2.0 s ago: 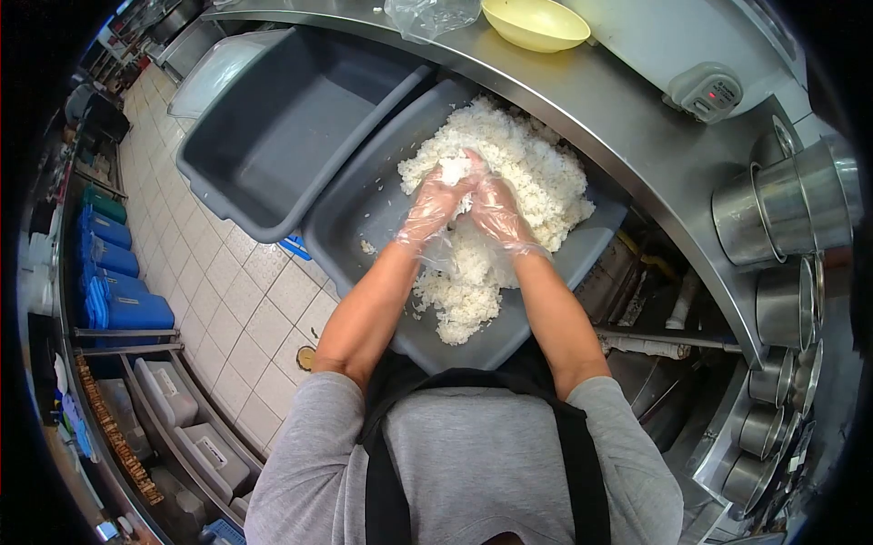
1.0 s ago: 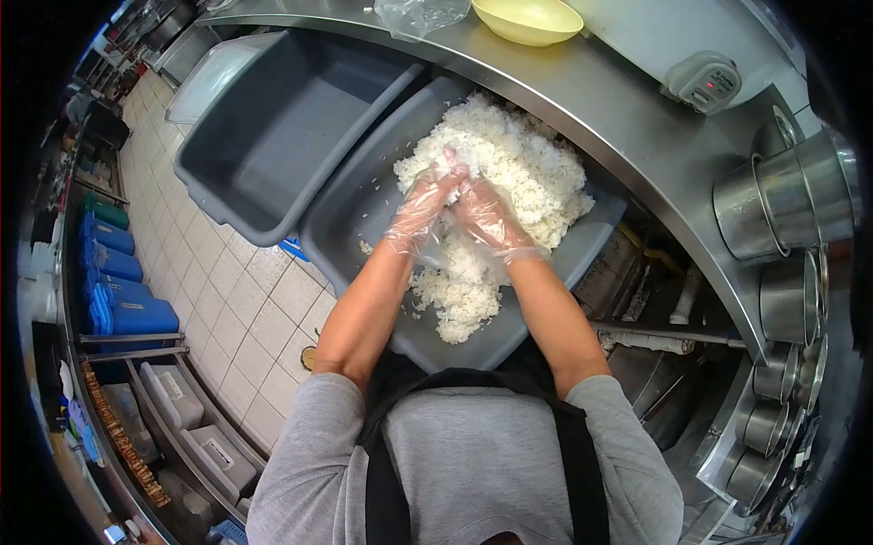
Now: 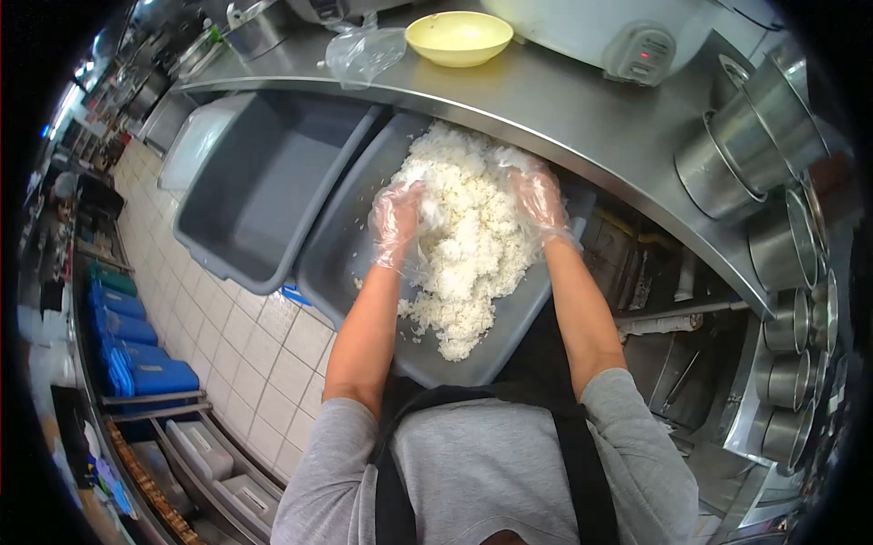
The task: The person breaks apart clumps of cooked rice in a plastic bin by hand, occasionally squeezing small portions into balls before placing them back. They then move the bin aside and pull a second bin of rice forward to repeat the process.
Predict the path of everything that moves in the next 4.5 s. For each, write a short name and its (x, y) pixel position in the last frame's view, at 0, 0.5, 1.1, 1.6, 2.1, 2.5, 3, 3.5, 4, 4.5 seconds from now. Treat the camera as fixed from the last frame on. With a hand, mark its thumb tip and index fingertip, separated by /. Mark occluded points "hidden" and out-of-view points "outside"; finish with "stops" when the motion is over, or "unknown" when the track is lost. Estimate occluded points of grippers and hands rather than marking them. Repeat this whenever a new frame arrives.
left hand: (422, 188)/(425, 203) (470, 184)/(476, 164) (417, 240)/(396, 221) (471, 290)/(496, 234) (431, 207)/(429, 195) (449, 210)/(448, 198) (397, 187)/(420, 186) (440, 198)/(434, 190) (430, 194)/(430, 191) (424, 191)/(439, 188)
right hand: (509, 199)/(517, 181) (527, 192)/(518, 156) (511, 181)/(517, 174) (511, 176)/(515, 163) (451, 224)/(469, 183) (431, 234)/(447, 172) (414, 243)/(431, 172) (422, 213)/(436, 182) (449, 186)/(460, 171) (445, 203)/(450, 170)

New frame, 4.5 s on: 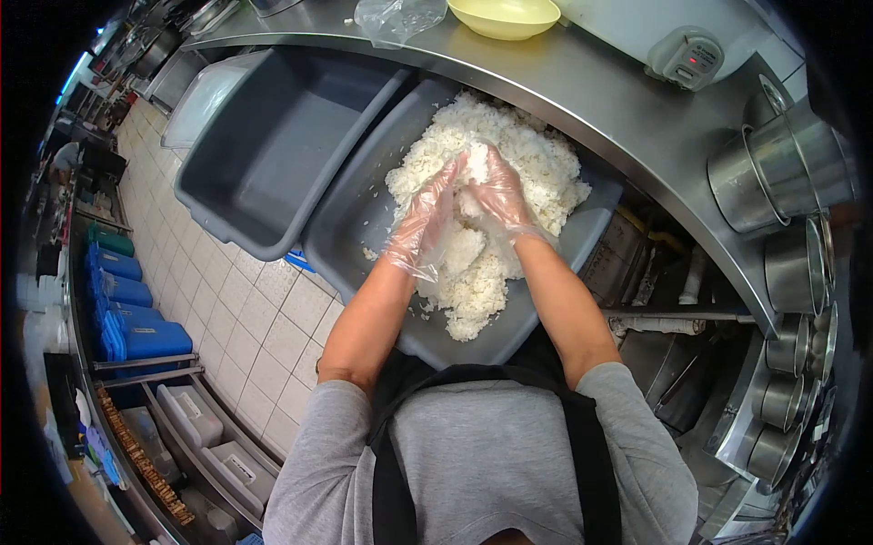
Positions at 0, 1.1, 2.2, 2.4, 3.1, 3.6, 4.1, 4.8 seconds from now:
left hand: (455, 162)/(466, 161) (466, 171)/(433, 154) (418, 157)/(431, 164) (465, 180)/(451, 172) (442, 161)/(440, 168) (458, 178)/(450, 167) (435, 160)/(413, 171) (460, 185)/(437, 152)
right hand: (470, 177)/(479, 144) (433, 217)/(440, 157) (424, 230)/(436, 160) (434, 217)/(446, 158) (455, 197)/(454, 156) (465, 189)/(464, 171) (485, 171)/(485, 148) (524, 172)/(528, 141)

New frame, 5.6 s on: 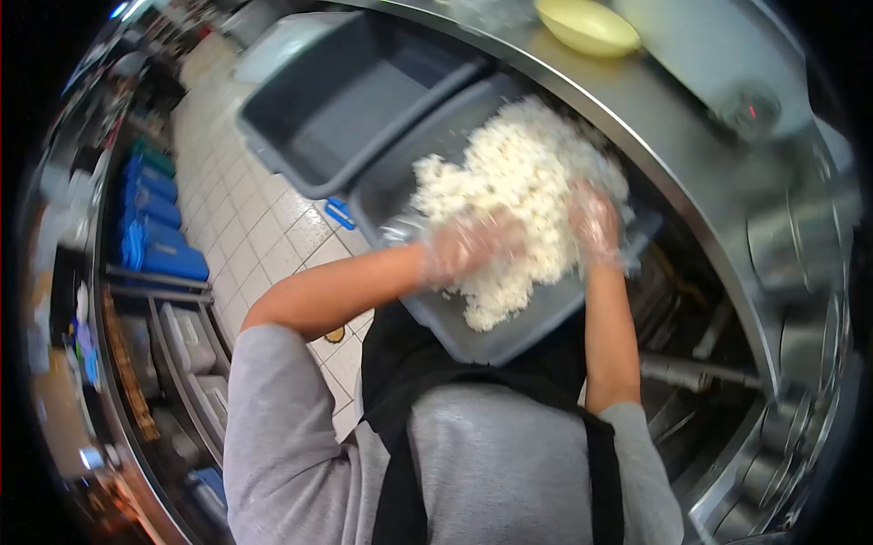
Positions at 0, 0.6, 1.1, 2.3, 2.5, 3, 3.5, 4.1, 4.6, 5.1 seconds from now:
cooked white rice: (516, 202) (505, 204) (489, 205) (510, 204) (509, 202) (501, 201) (505, 199) (497, 199) (494, 199) (502, 200)
left hand: (488, 234)/(518, 228) (526, 209)/(511, 185) (499, 173)/(488, 151) (535, 166)/(529, 154) (532, 166)/(528, 152) (519, 155)/(489, 134) (541, 182)/(515, 161) (541, 186)/(515, 141) (517, 158)/(527, 160) (522, 169)/(516, 156)
right hand: (571, 197)/(574, 183) (534, 201)/(540, 196) (488, 192)/(501, 161) (529, 172)/(541, 149) (536, 171)/(548, 155) (485, 213)/(512, 157) (513, 189)/(520, 180) (502, 191)/(516, 155) (504, 188)/(511, 157) (506, 188)/(518, 157)

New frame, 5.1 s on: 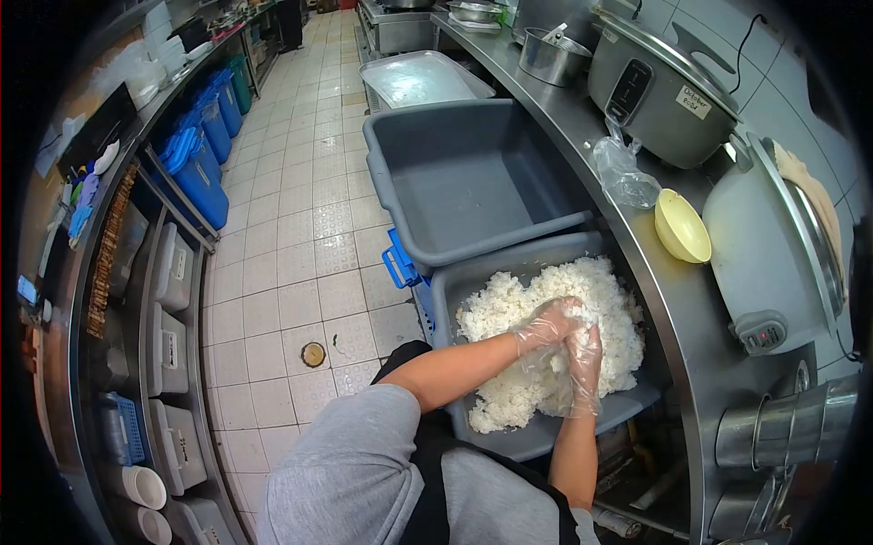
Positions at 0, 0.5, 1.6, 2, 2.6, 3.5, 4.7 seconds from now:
left hand: (582, 323)/(580, 309) (591, 320)/(589, 334) (586, 336)/(593, 323) (583, 320)/(581, 298) (572, 308)/(565, 282) (535, 346)/(545, 316) (482, 149)/(526, 201)
right hand: (565, 333)/(584, 312) (632, 335)/(621, 326) (581, 333)/(583, 323) (595, 338)/(606, 323) (605, 334)/(618, 324) (570, 353)/(583, 319) (542, 251)/(541, 262)

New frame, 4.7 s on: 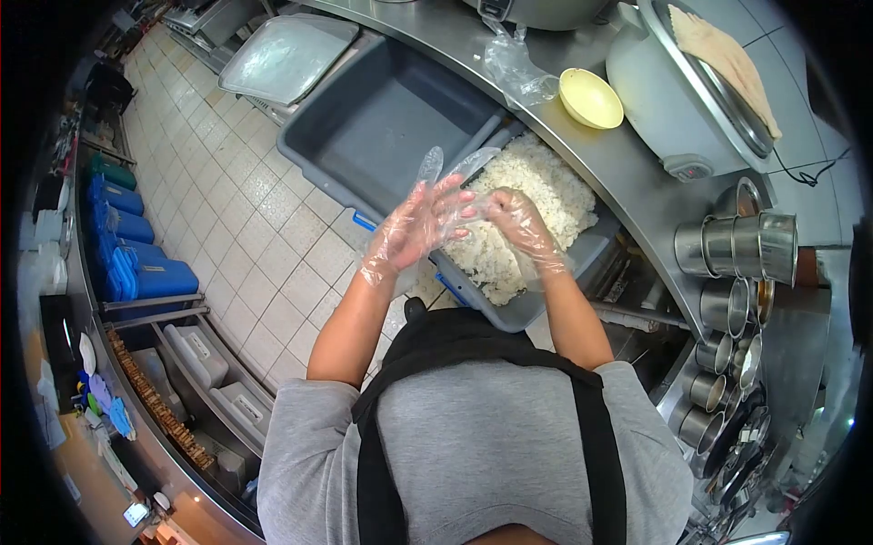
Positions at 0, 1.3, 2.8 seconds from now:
left hand: (421, 182)/(462, 183) (503, 230)/(518, 235) (518, 218)/(514, 229)
right hand: (488, 208)/(490, 212) (524, 234)/(520, 233) (602, 215)/(553, 207)

